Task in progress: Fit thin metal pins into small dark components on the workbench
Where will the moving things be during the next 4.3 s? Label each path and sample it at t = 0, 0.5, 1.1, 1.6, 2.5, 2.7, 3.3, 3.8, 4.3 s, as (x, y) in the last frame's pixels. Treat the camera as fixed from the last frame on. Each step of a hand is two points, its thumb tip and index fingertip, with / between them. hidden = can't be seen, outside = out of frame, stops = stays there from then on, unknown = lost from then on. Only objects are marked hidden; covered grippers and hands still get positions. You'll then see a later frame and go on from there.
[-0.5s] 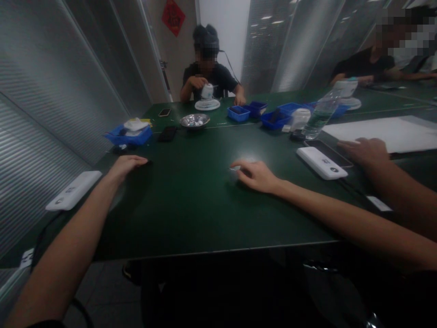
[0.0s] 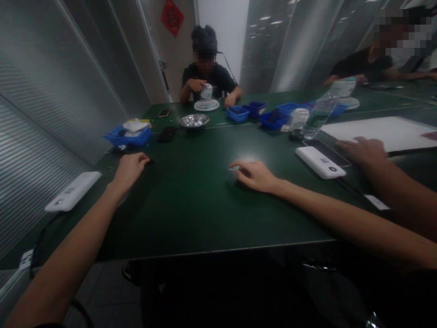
small dark component: (150, 161) (151, 161) (211, 185) (212, 188) (215, 190) (215, 191) (155, 161) (143, 161) (145, 161)
thin metal pin: (233, 169) (231, 171) (220, 185) (219, 187) (217, 178) (221, 174) stops
left hand: (149, 161)/(149, 161) (152, 164)/(153, 162) (210, 190)/(213, 184) (210, 190)/(213, 188) (213, 194)/(219, 180) (212, 192)/(218, 182) (155, 164)/(153, 162) (136, 166)/(139, 162) (137, 160)/(135, 155)
right hand: (237, 174)/(231, 168) (236, 175)/(231, 169) (227, 192)/(222, 186) (228, 192)/(223, 187) (225, 185)/(221, 180) (229, 179)/(225, 176) stops

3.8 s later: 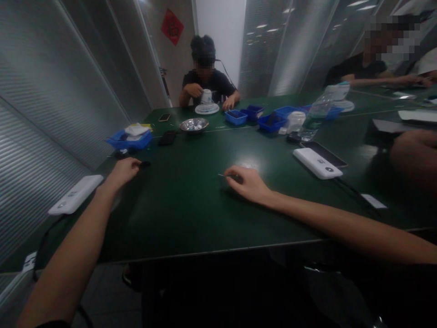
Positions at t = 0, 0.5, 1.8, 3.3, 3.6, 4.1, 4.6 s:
small dark component: (145, 164) (146, 164) (146, 164) (209, 190) (210, 189) (212, 191) (214, 193)
thin metal pin: (222, 175) (221, 175) (221, 176) (218, 189) (218, 188) (216, 188) (215, 191)
left hand: (138, 169)/(141, 165) (139, 163)/(137, 158) (145, 164)/(144, 162) (209, 191)/(212, 190) (209, 192)/(212, 187) (209, 191)/(214, 184) (212, 196)/(218, 185)
right hand: (229, 179)/(226, 177) (229, 180)/(226, 177) (228, 180)/(225, 178) (227, 193)/(222, 190) (227, 192)/(223, 190) (226, 193)/(221, 190) (225, 197)/(219, 192)

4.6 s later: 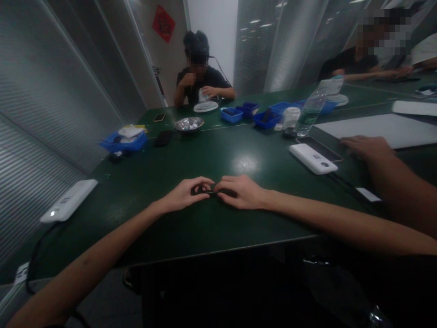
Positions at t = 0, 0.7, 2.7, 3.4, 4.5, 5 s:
small dark component: (211, 193) (207, 195) (205, 190) (205, 190) (205, 190) (140, 163)
thin metal pin: (212, 191) (215, 192) hidden (218, 172) stops
left hand: (209, 196)/(214, 185) (204, 193)/(213, 183) (263, 219)/(268, 208) (216, 212)/(223, 204) (134, 159)/(135, 157) (137, 164)/(138, 160)

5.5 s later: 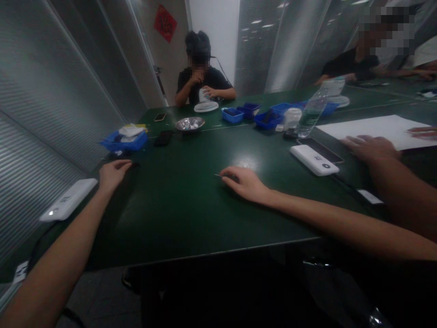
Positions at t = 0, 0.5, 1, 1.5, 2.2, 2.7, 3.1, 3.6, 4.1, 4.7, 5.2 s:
small dark component: (135, 165) (135, 165) (135, 165) (135, 166) (152, 165) (208, 186) (219, 194) (171, 168) (129, 169) stops
thin metal pin: (218, 175) (218, 175) (218, 175) (218, 176) (217, 178) (217, 184) (225, 171) stops
left hand: (131, 165)/(128, 162) (133, 167)/(129, 164) (133, 165)/(130, 163) (134, 167)/(133, 167) (150, 168)/(151, 166) (206, 189)/(210, 184) (217, 197)/(222, 193) (168, 174)/(171, 167) (125, 173)/(128, 167) (119, 171)/(120, 170) (115, 166)/(113, 164)
right hand: (225, 179)/(222, 176) (225, 180)/(221, 177) (225, 180)/(221, 177) (226, 180)/(221, 177) (224, 183)/(221, 179) (225, 187)/(221, 184) (232, 174)/(228, 173) stops

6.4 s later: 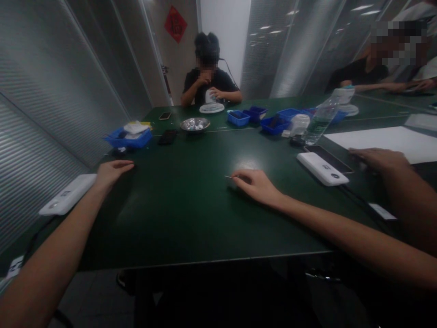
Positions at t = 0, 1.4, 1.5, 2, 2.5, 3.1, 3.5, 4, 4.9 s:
small dark component: (132, 168) hidden hidden (195, 179) (214, 189) (218, 195) stops
thin metal pin: (229, 176) (228, 178) (228, 178) (223, 182) (223, 187) (222, 192) (221, 192) (222, 183) (224, 181)
left hand: (134, 166)/(130, 163) (135, 171)/(132, 170) (135, 173)/(133, 172) (192, 180)/(193, 180) (212, 195)/(215, 188) (215, 195)/(218, 193) (217, 196)/(218, 195) (216, 197)/(220, 181) (216, 200)/(224, 196)
right hand: (236, 179)/(232, 180) (235, 180)/(232, 181) (235, 180)/(232, 181) (231, 187)/(227, 183) (231, 193)/(227, 187) (231, 197)/(225, 192) (229, 199)/(222, 194) (228, 190)/(224, 186) (230, 185)/(228, 183)

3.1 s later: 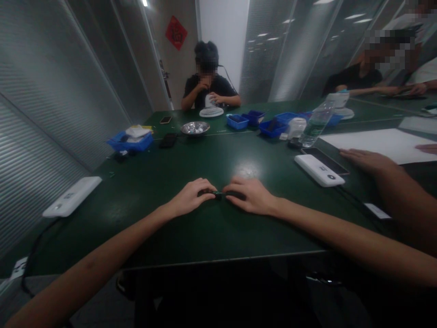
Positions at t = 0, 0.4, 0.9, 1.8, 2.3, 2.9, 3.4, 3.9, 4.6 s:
small dark component: (218, 196) (218, 197) (218, 195) (220, 197) (196, 180) (124, 166) stops
thin metal pin: (221, 193) (220, 193) (222, 184) stops
left hand: (215, 196)/(218, 194) (216, 198)/(218, 196) (215, 198)/(219, 183) (216, 201)/(224, 197) (191, 183)/(197, 179) (123, 172)/(119, 165) (116, 173)/(115, 170) (120, 165)/(117, 162) (124, 168)/(120, 167)
right hand: (230, 198)/(224, 193) (228, 200)/(221, 195) (227, 191)/(223, 187) (230, 187)/(227, 185) stops

